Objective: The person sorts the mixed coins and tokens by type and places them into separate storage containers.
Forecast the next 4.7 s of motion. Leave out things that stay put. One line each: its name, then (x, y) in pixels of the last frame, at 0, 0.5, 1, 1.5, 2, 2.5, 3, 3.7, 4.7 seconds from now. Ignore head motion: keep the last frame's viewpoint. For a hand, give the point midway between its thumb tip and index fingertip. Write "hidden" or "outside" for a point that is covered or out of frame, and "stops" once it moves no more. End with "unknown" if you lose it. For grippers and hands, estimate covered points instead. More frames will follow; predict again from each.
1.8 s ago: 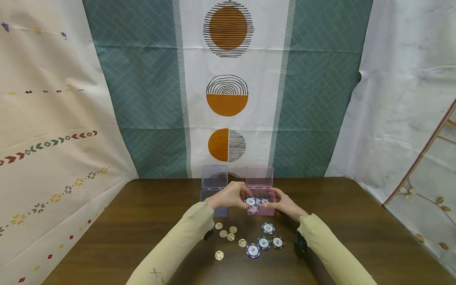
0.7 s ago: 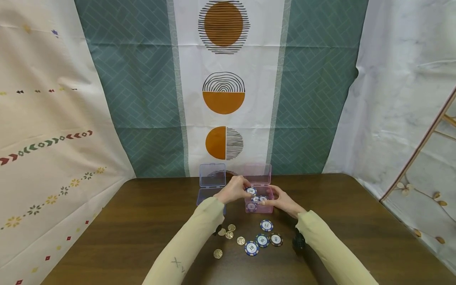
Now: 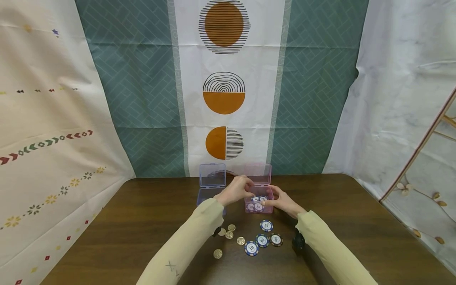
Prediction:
left hand: (253, 192) (255, 204) (256, 211) (259, 215) (263, 223) (264, 225) stops

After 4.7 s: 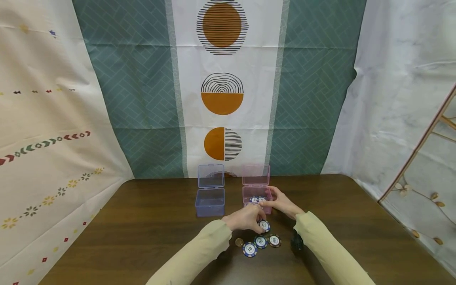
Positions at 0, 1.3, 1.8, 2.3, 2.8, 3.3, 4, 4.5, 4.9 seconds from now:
blue and white poker chip: (264, 226) (257, 193) (253, 189) (252, 199) stops
left hand: (263, 227) (256, 195) (253, 190) (252, 188) (251, 188) (255, 191) (258, 208) (259, 227) (265, 234)

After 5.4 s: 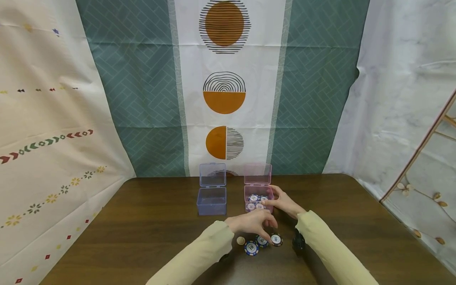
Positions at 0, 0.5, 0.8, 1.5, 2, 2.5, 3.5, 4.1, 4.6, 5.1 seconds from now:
black and white poker chip: (276, 239) (276, 239) (276, 239) (277, 240) (278, 240) (276, 239) (268, 212) (261, 196) (254, 189) (252, 191)
left hand: (272, 237) (273, 239) (273, 240) (275, 240) (277, 242) (274, 239) (266, 214) (260, 199) (255, 191) (252, 192)

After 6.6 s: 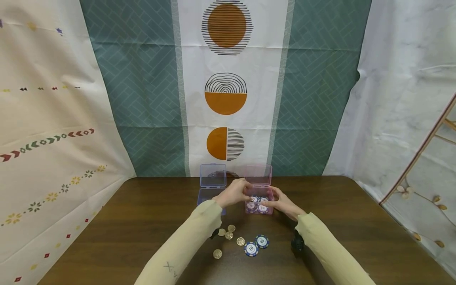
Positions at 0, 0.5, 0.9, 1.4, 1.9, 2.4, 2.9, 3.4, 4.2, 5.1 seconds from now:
green and white poker chip: (261, 241) (261, 241) (261, 241) (261, 241) (261, 241) (261, 241) (263, 240) (264, 238) (262, 233) (258, 216)
left hand: (252, 196) (252, 203) (255, 212) (255, 221) (257, 229) (260, 237) (261, 241) (262, 239) (261, 234) (257, 217)

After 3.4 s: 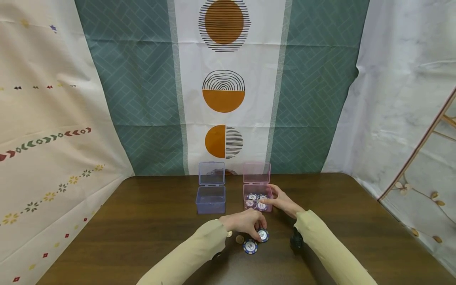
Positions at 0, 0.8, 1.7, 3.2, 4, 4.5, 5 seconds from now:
green and white poker chip: (263, 235) (261, 231) (257, 213) (250, 189) hidden hidden hidden
left hand: (261, 236) (259, 232) (256, 215) (250, 190) (256, 197) (256, 209) (250, 228)

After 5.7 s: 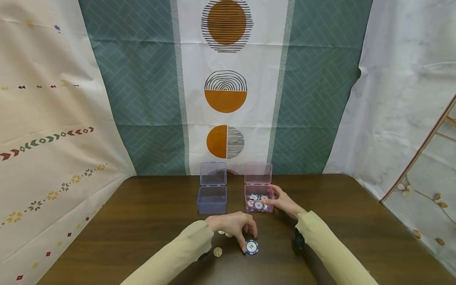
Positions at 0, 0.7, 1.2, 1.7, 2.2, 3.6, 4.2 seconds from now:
blue and white poker chip: (252, 247) (254, 244) (256, 244) (255, 241) (252, 218) (251, 188) (253, 187)
left hand: (249, 245) (251, 244) (253, 245) (252, 242) (250, 219) (250, 189) (251, 189)

